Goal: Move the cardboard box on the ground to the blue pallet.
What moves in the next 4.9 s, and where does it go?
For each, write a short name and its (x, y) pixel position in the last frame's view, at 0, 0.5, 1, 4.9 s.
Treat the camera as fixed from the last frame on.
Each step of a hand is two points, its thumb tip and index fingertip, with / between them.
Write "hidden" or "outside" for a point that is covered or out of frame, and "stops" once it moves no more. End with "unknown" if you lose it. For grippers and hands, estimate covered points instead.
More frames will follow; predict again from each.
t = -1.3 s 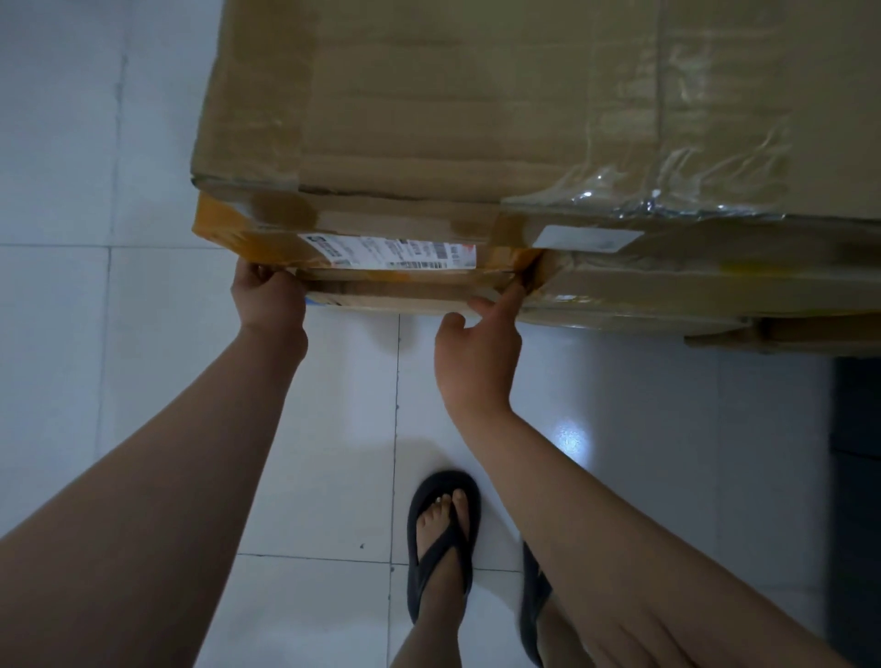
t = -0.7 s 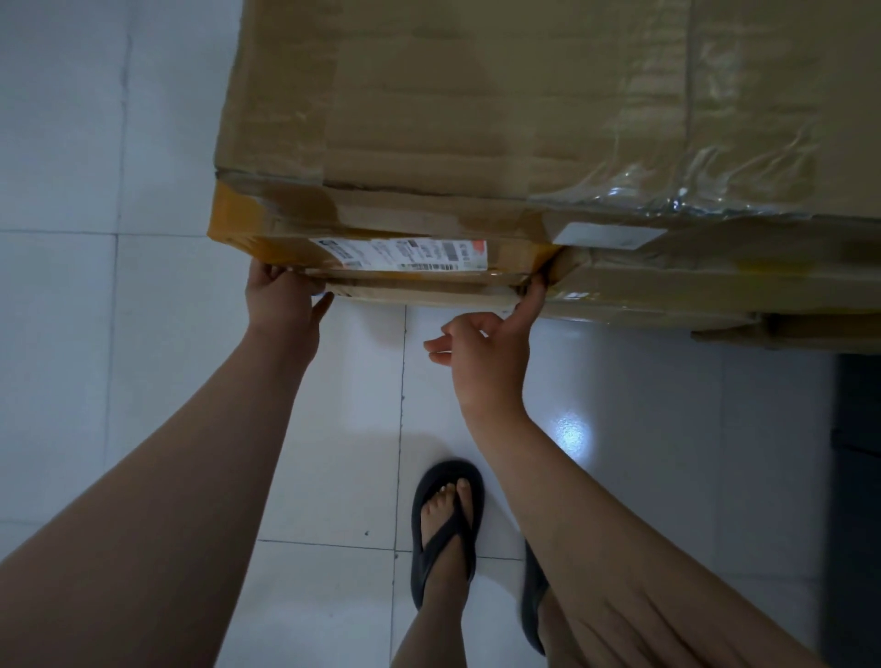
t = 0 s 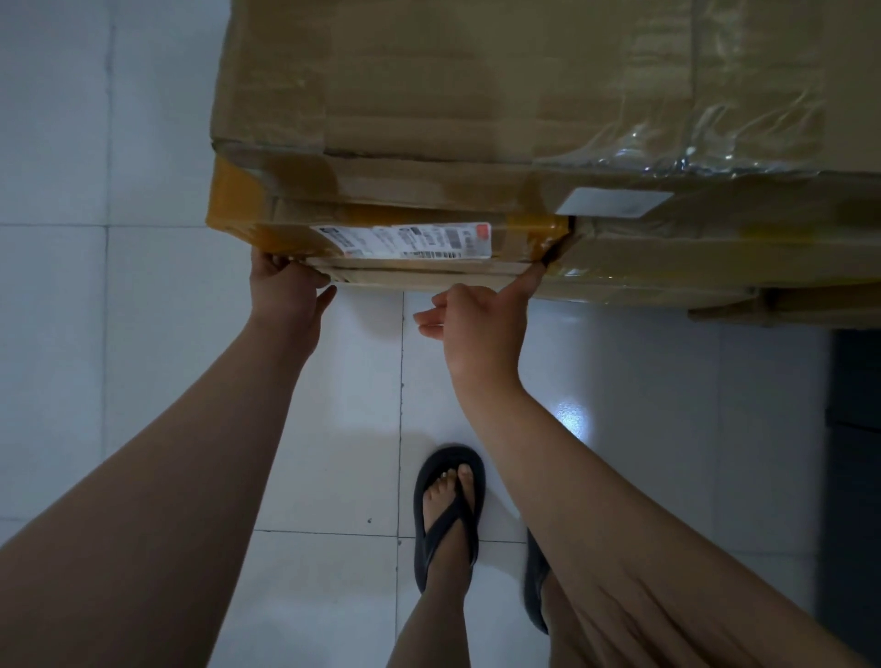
orange-taped cardboard box: (388, 237) (370, 233) stops
left hand: (322, 294)/(297, 223) (378, 315)/(363, 313) (650, 289)/(618, 309) (846, 382)/(873, 387)
right hand: (458, 298)/(536, 252) (653, 376)/(657, 392) outside outside

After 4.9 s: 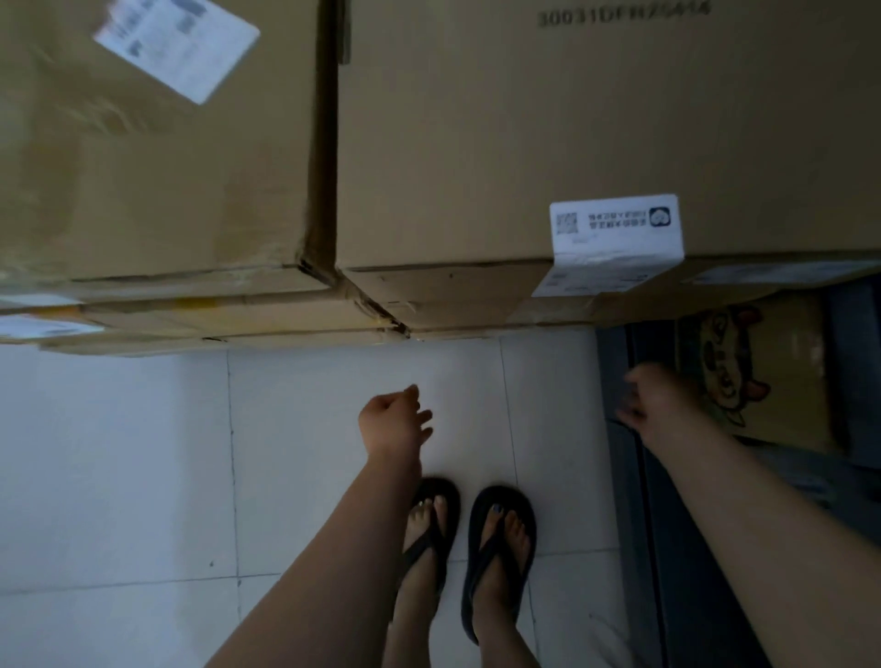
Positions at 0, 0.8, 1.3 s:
large taped cardboard box with a slanted white label: (145, 138) (133, 87) (142, 59)
left hand: (413, 393)/(419, 395) outside/(92, 286) (39, 235)/(137, 277)
right hand: (628, 375)/(616, 372) (261, 311)/(298, 336) (259, 223)/(257, 284)

